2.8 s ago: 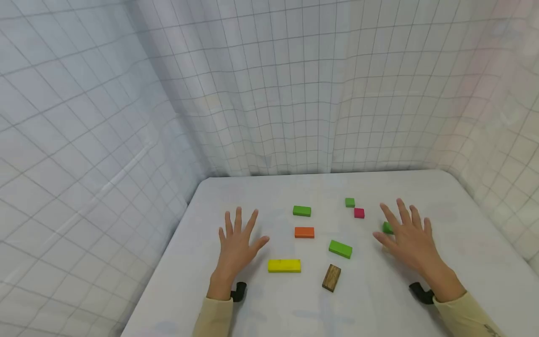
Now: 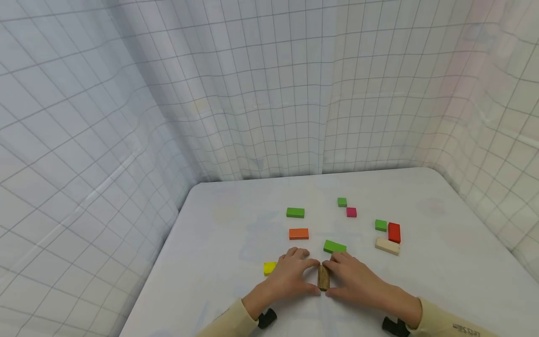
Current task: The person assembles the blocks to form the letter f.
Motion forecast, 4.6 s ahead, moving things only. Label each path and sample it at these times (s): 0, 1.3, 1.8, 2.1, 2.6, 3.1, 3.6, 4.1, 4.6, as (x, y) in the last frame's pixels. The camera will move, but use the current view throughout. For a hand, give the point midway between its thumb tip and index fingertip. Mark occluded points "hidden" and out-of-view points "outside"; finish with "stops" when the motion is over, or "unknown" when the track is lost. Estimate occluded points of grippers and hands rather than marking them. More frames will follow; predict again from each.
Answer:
long yellow block: (271, 268) (271, 268) (271, 268) (271, 268) (271, 268) (271, 268) (282, 268) (283, 273) (286, 266)
left hand: (312, 277) (311, 279) (310, 278) (301, 262) (289, 256) (284, 263) (282, 267) (284, 269) (290, 256)

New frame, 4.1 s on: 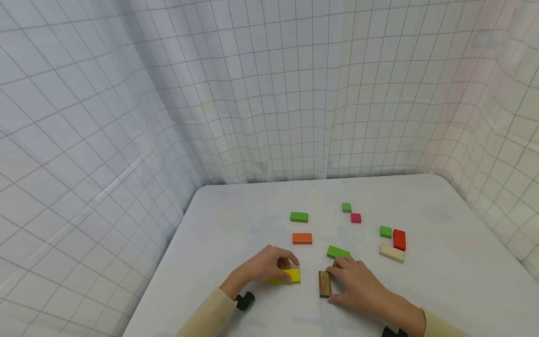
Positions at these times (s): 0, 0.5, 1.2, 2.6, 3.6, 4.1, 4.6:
long yellow block: (286, 276) (289, 269) (300, 256) (321, 254) stops
left hand: (287, 273) (293, 260) (300, 244) (312, 247) (311, 253) stops
right hand: (317, 287) (318, 287) (318, 287) (319, 288) (320, 290) (320, 289) (326, 279)

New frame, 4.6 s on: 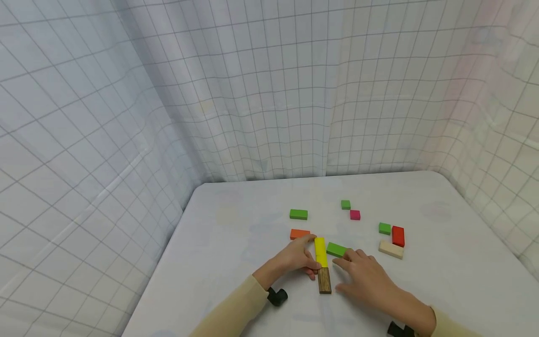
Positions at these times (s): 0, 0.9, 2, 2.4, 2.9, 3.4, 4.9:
pale beige wooden block: (391, 249) hidden (386, 249) (388, 253) (386, 254) (374, 244) (332, 225)
left hand: (311, 250) (311, 250) (309, 252) (313, 257) (319, 270) stops
right hand: (326, 276) (361, 249) (378, 250) (374, 254) (374, 255) (362, 243) (321, 225)

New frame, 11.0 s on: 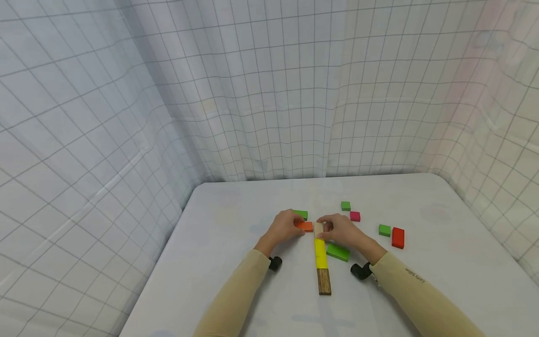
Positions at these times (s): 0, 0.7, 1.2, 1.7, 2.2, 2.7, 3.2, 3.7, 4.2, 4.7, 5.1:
left hand: (296, 228) (297, 228) (297, 228) (297, 226) (285, 214) (286, 213) (288, 214) (287, 216) (289, 211) (291, 204) (293, 203)

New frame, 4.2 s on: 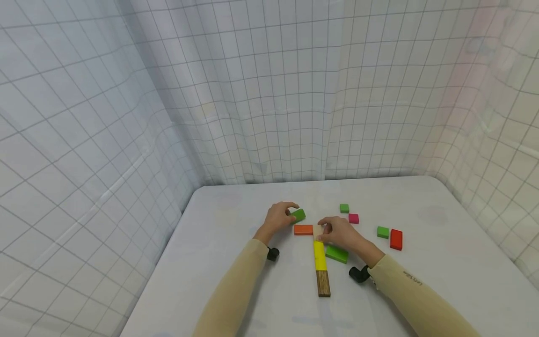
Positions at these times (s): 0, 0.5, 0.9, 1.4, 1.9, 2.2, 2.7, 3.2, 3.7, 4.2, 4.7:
green rectangular block: (297, 216) (298, 209) (300, 209) (309, 210) (313, 213) stops
left hand: (289, 213) (290, 206) (293, 205) (300, 209) (305, 211) (306, 214) (307, 216) (307, 217) (307, 215) (305, 212) (305, 224)
right hand: (309, 232) (309, 232) (308, 231) (309, 232) (309, 231) (310, 231) (310, 231) (310, 231) (310, 230) (313, 229) (321, 236)

